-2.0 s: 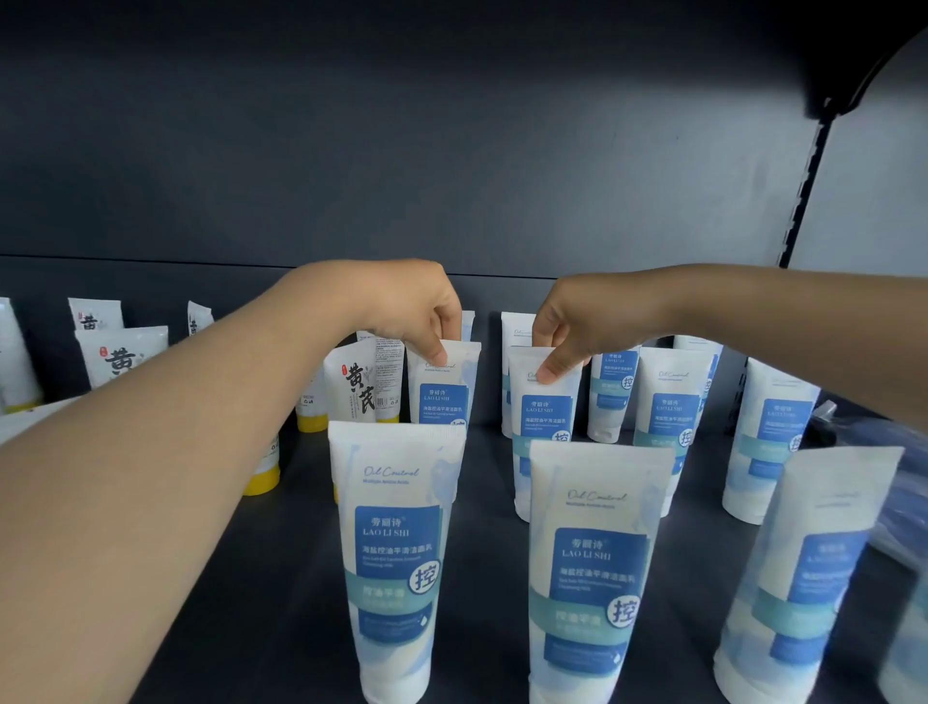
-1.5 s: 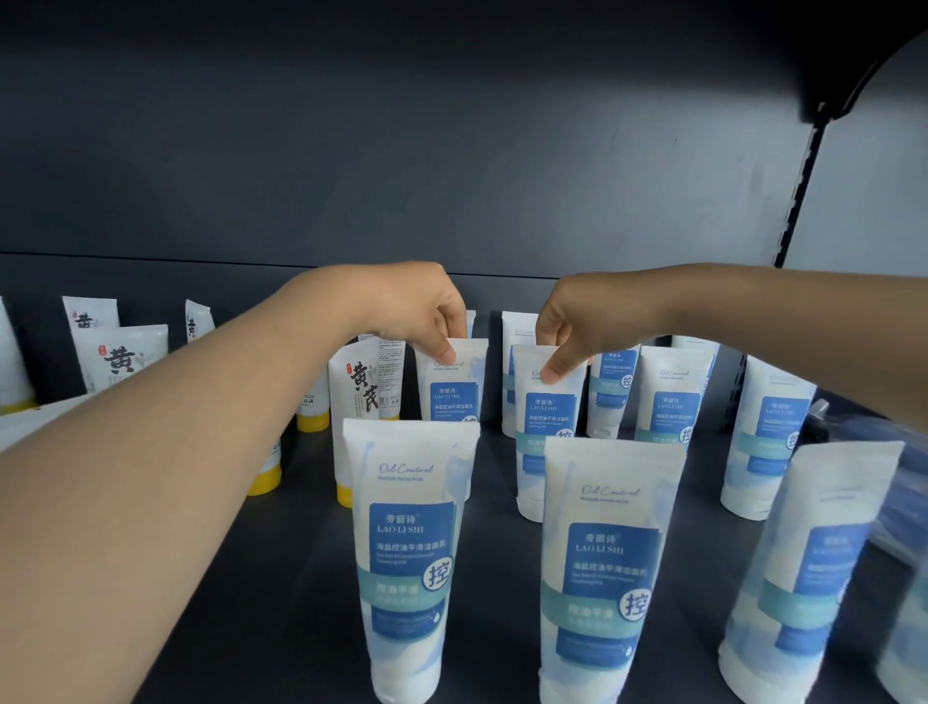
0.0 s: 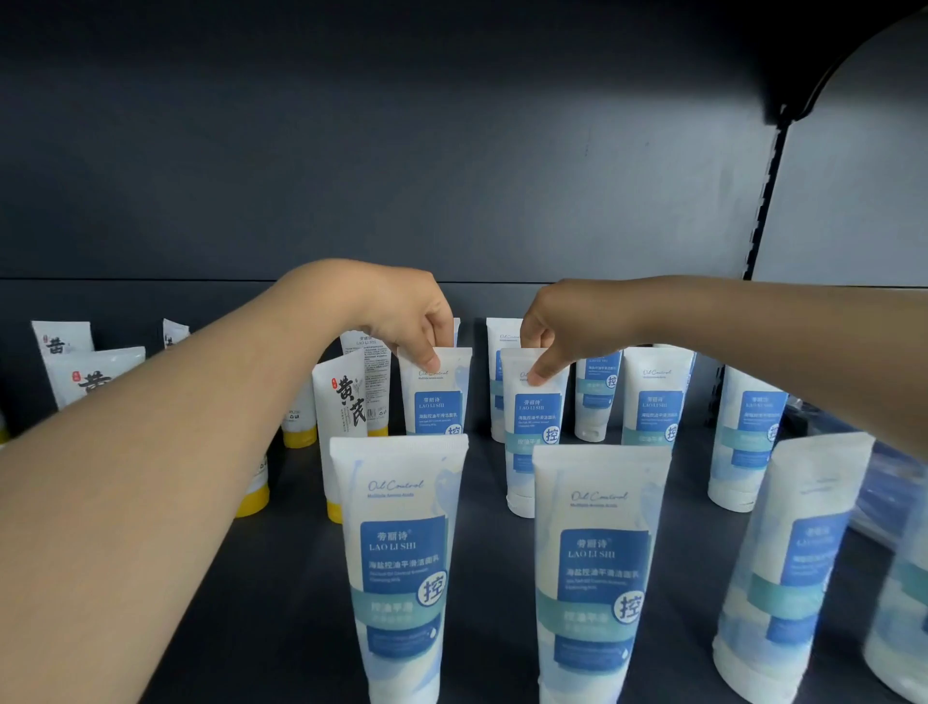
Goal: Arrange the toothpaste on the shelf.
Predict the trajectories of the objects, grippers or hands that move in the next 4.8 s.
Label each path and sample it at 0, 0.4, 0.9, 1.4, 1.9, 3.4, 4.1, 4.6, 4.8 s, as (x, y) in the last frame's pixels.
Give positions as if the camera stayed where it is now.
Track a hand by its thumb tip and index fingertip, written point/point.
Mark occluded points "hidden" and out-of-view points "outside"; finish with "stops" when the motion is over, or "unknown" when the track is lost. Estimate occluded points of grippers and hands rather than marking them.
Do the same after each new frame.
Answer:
white and blue tube: (436, 409) (436, 409) (421, 440) stops
white and blue tube: (534, 425) (533, 426) (529, 398) stops
white tube with yellow cap: (18, 493) (18, 493) (18, 493) (18, 493) (18, 493) (18, 493) (75, 541) (110, 549) (114, 555)
left hand: (439, 369)/(446, 362) (438, 367)/(445, 360) (439, 290)/(422, 295) (235, 23)/(155, 33) unknown
right hand: (522, 386)/(530, 367) (522, 387)/(538, 368) (521, 339)/(544, 329) (640, 171)/(674, 162) unknown

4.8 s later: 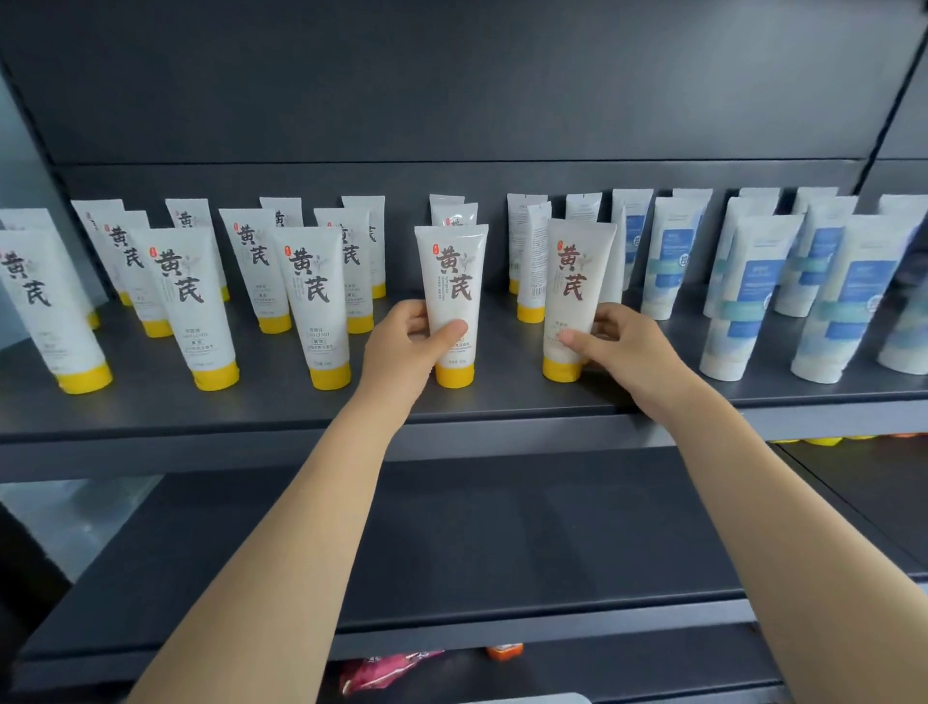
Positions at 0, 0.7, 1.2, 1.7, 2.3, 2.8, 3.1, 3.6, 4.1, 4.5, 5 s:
white tube with yellow cap: (455, 215) (455, 215) (455, 215) (455, 215) (455, 215) (455, 215) (455, 215) (455, 215) (456, 240) stops
left hand: (461, 320)/(443, 301) (457, 336)/(446, 312) (460, 337)/(446, 324) (442, 381)/(419, 367) outside outside (426, 36)/(389, 11) (468, 131)/(447, 125) (470, 209)/(458, 211) (464, 210)/(459, 212) (458, 226)/(458, 224)
right hand: (559, 334)/(567, 316) (560, 337)/(552, 323) (562, 341)/(549, 329) (608, 386)/(625, 391) (893, 151)/(906, 124) (744, 25)/outside (602, 89)/(622, 53) (519, 183)/(539, 180) (512, 202)/(526, 208) (542, 207)/(529, 201) (532, 218)/(525, 215)

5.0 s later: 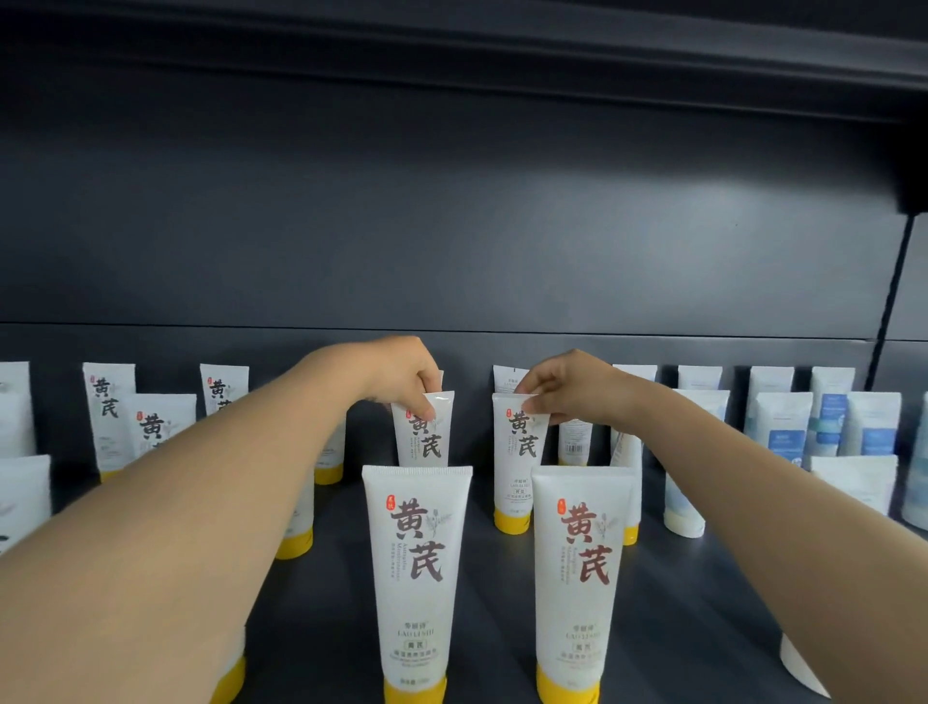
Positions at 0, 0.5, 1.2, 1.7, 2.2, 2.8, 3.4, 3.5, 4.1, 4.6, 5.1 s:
white tube with yellow cap: (423, 435) (420, 439) (417, 434) (424, 455) stops
white tube with yellow cap: (506, 379) (506, 379) (506, 379) (506, 379) (506, 379) (506, 379) (506, 379) (506, 379) (506, 379) (528, 418) (535, 430)
left hand: (433, 415)/(433, 411) (428, 420)/(434, 412) (428, 427)/(424, 421) (436, 319)/(412, 330) (491, 256)/(464, 261) (566, 268)/(542, 278) (520, 303)/(503, 308) (524, 296)/(508, 301) (534, 342)/(509, 350) (541, 368)/(514, 367) (535, 379)/(524, 368)
right hand: (524, 408)/(516, 401) (524, 413)/(518, 406) (518, 424)/(516, 406) (563, 348)/(573, 342) (636, 311)/(646, 300) (664, 324)/(677, 326) (631, 423)/(610, 411) (625, 421)/(609, 407) (605, 414)/(625, 408) stops

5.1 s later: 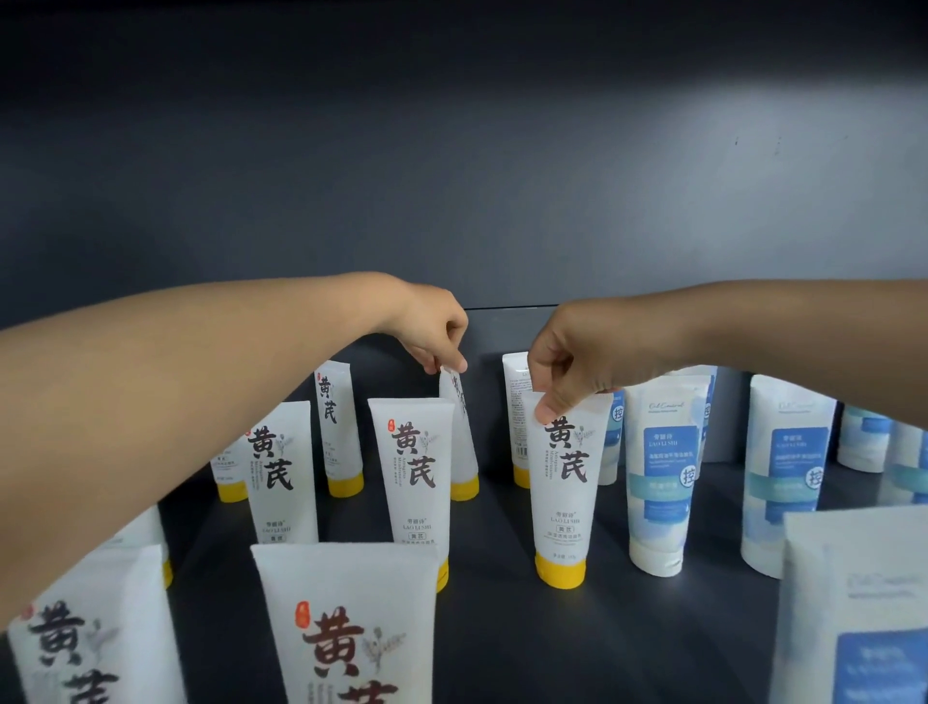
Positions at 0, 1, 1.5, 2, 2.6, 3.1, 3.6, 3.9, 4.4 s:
white tube with yellow cap: (460, 433) (445, 409) (443, 401) (436, 383) stops
white tube with yellow cap: (339, 428) (339, 428) (339, 428) (339, 428) (339, 428) (339, 428) (339, 428) (339, 428) (328, 400)
left hand: (466, 367)/(448, 354) (437, 365)/(446, 356) (433, 365)/(444, 357) (427, 350)/(423, 342) (316, 238)/(308, 253) (269, 245)/(262, 253) (333, 319)/(327, 315) (339, 348)/(339, 340) (340, 365)/(334, 363)
right hand: (529, 418)/(552, 409) (526, 418)/(551, 408) (526, 418)/(549, 408) (515, 409)/(532, 402) (437, 323)/(457, 277) (470, 291)/(481, 259) (498, 362)/(502, 347) (505, 364)/(512, 356) (503, 359)/(523, 361)

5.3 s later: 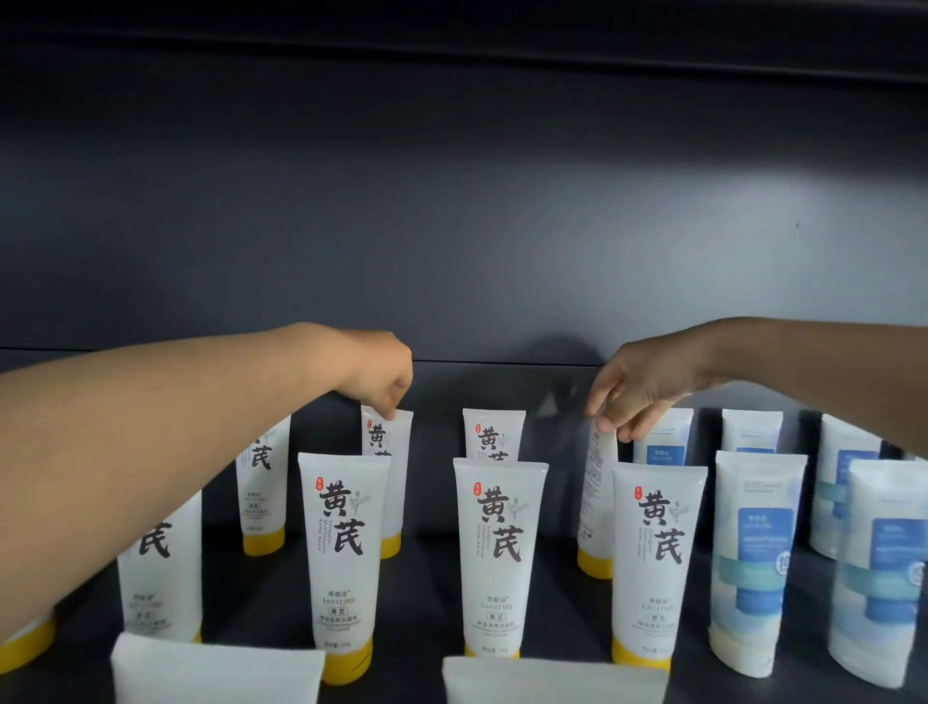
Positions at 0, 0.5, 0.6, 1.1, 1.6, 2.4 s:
white tube with yellow cap: (389, 453) (387, 453) (385, 452) (382, 450) (376, 445) (371, 432)
white tube with yellow cap: (597, 496) (596, 501) (596, 500) (591, 492) (582, 482) (583, 483)
left hand: (395, 413)/(385, 412) (387, 414)/(379, 410) (384, 416)/(377, 410) (374, 424)/(371, 406) (369, 419)/(364, 408) (374, 362)/(348, 366)
right hand: (598, 432)/(588, 424) (589, 433)/(605, 434) (584, 431)/(608, 431) (588, 439)/(595, 429) (579, 430)/(586, 417) (571, 394)/(583, 382)

